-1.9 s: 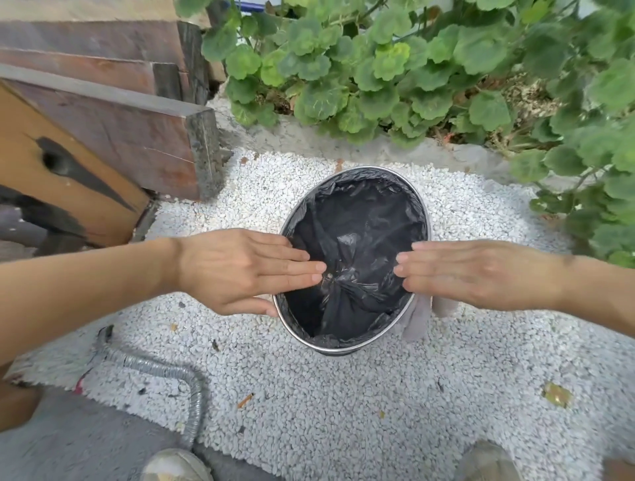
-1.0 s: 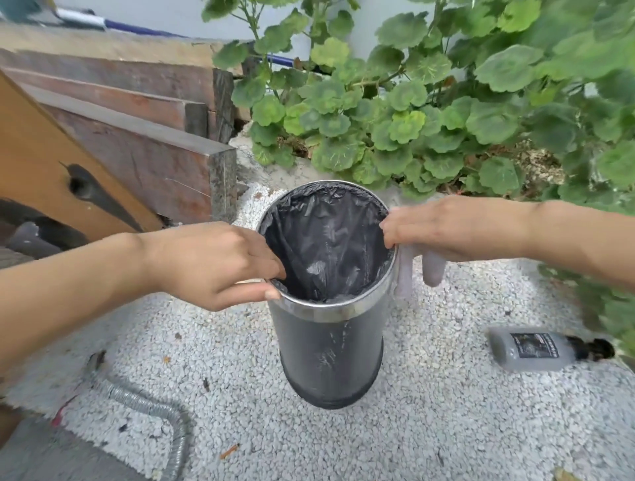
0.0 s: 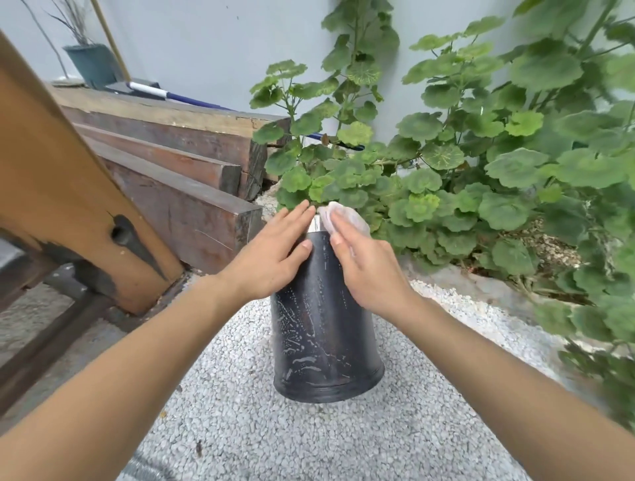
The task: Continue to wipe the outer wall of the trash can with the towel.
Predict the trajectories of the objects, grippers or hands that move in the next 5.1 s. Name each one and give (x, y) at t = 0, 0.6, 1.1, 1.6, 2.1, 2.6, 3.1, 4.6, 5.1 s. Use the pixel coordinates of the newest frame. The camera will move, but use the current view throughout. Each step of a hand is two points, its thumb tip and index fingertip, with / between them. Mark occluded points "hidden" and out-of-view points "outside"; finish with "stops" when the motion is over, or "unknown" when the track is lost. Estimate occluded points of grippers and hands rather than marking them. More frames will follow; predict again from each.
black trash can with chrome rim and bag liner: (324, 305) (315, 307) (311, 308) (308, 305) (310, 313) (303, 320) (296, 326) (292, 358) (307, 386)
pale lilac towel: (345, 222) (339, 233) (336, 270) (339, 342) (366, 412) (320, 246) (318, 285) (321, 353) outside
left hand: (309, 242)/(312, 208) (306, 234)/(310, 206) (300, 230)/(303, 207) (301, 228)/(306, 209) (286, 234)/(307, 217) (287, 224)/(307, 232) (283, 220)/(306, 221) (273, 290)/(294, 260) unknown
right hand: (335, 236)/(332, 210) (323, 259)/(327, 223) (318, 302)/(320, 264) (323, 390)/(317, 346) (364, 369)/(341, 365) (295, 266)/(298, 234) (286, 324)/(285, 285) (322, 315)/(318, 278) outside/(311, 445)

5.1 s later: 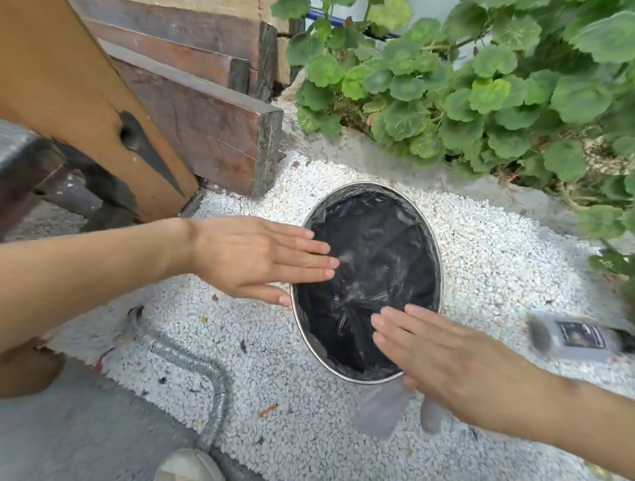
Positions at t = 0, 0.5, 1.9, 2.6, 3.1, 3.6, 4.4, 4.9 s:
black trash can with chrome rim and bag liner: (366, 283) (390, 281) (413, 234) (271, 210) (273, 214) (271, 210) (275, 213) (279, 212)
pale lilac towel: (394, 407) (491, 218) (539, 232) (359, 162) (332, 133) (327, 157) (343, 260) (365, 240)
right hand: (420, 373)/(378, 332) (467, 264)/(426, 258) (564, 178)/(531, 197) (377, 106)/(363, 118) (326, 152)/(327, 117) (329, 191)/(324, 157) (341, 291)/(328, 262) (365, 200)/(356, 176)

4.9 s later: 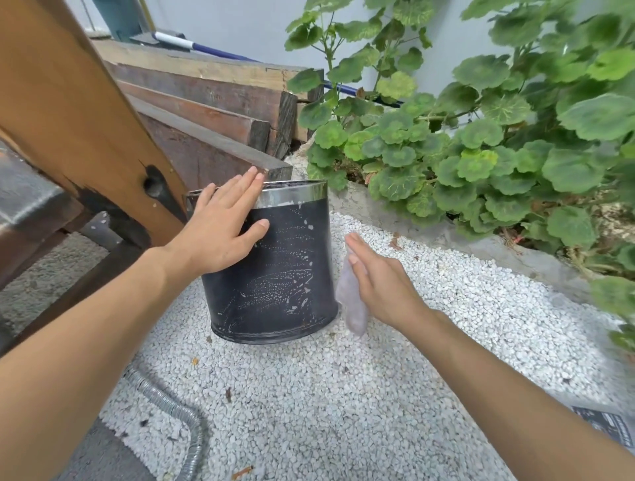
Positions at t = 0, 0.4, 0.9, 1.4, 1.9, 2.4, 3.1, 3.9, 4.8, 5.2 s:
black trash can with chrome rim and bag liner: (267, 263) (267, 260) (262, 261) (263, 261) (265, 262) (256, 264) (253, 263) (251, 262) (236, 266) (241, 264)
pale lilac towel: (351, 296) (320, 182) (323, 227) (321, 284) (317, 324) (295, 224) (302, 229) (295, 335) (270, 221) (280, 248)
left hand: (265, 218)/(261, 175) (264, 217)/(260, 173) (263, 218)/(258, 174) (264, 220)/(259, 176) (260, 217)/(258, 175) (235, 216)/(235, 178) (221, 217)/(224, 177) (219, 213)/(224, 177) (209, 217)/(215, 178) (211, 217)/(215, 179)
right hand: (352, 256)/(346, 232) (304, 196)/(303, 170) (296, 254)/(295, 223) (292, 315)/(288, 282) (297, 349)/(287, 322) (291, 204)/(290, 183) (275, 258)/(272, 226) (274, 358)/(273, 328) (244, 225)/(241, 195) (250, 277)/(244, 247)

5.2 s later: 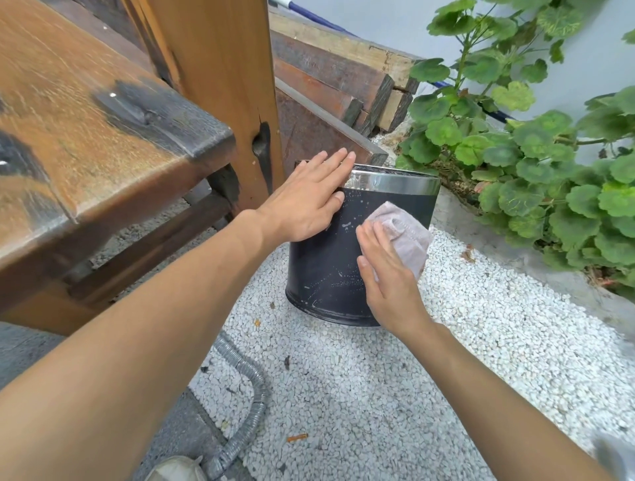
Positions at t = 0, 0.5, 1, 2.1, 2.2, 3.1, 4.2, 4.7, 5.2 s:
black trash can with chrome rim and bag liner: (355, 244) (358, 243) (356, 243) (355, 242) (355, 241) (351, 245) (349, 242) (343, 237) (348, 242)
pale lilac towel: (400, 238) (378, 314) (370, 281) (371, 274) (365, 293) (350, 217) (305, 312) (325, 221) (303, 291)
left hand: (339, 191)/(350, 153) (339, 191)/(351, 154) (327, 188)/(340, 152) (304, 188)/(315, 152) (303, 190)/(317, 154) (286, 196)/(306, 157) (300, 178)/(306, 157) (292, 119)/(315, 152) (336, 150)/(345, 171)
right hand: (362, 259)/(360, 228) (342, 335)/(337, 308) (391, 253)/(392, 230) (324, 294)/(322, 264) (319, 313)/(318, 284) (323, 203)/(329, 172) (295, 299)/(291, 276) (289, 229)/(288, 196) (270, 294)/(266, 294)

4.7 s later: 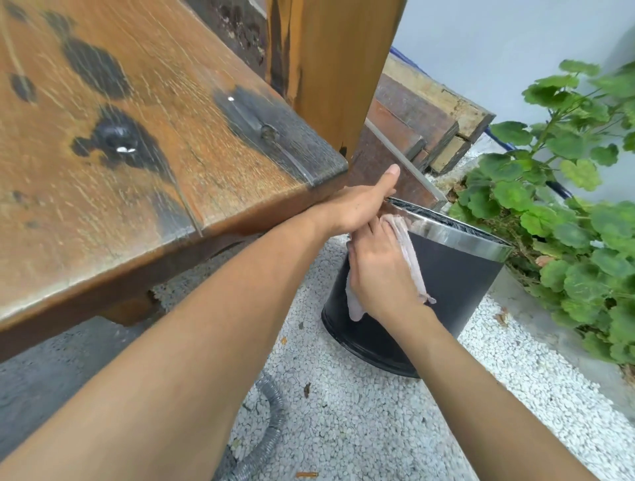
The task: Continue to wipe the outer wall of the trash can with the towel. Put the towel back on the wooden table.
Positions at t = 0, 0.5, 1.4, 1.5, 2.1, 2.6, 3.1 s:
black trash can with chrome rim and bag liner: (409, 285) (412, 290) (446, 332) stops
pale lilac towel: (392, 263) (345, 324) (570, 456) outside hidden hidden hidden
left hand: (398, 162)/(398, 192) (435, 204)/(426, 219) (502, 349)/(487, 347) (565, 345)/(515, 370) unknown
right hand: (353, 262)/(358, 228) (312, 319)/(306, 316) (582, 407)/(539, 366) outside/(620, 361) unknown

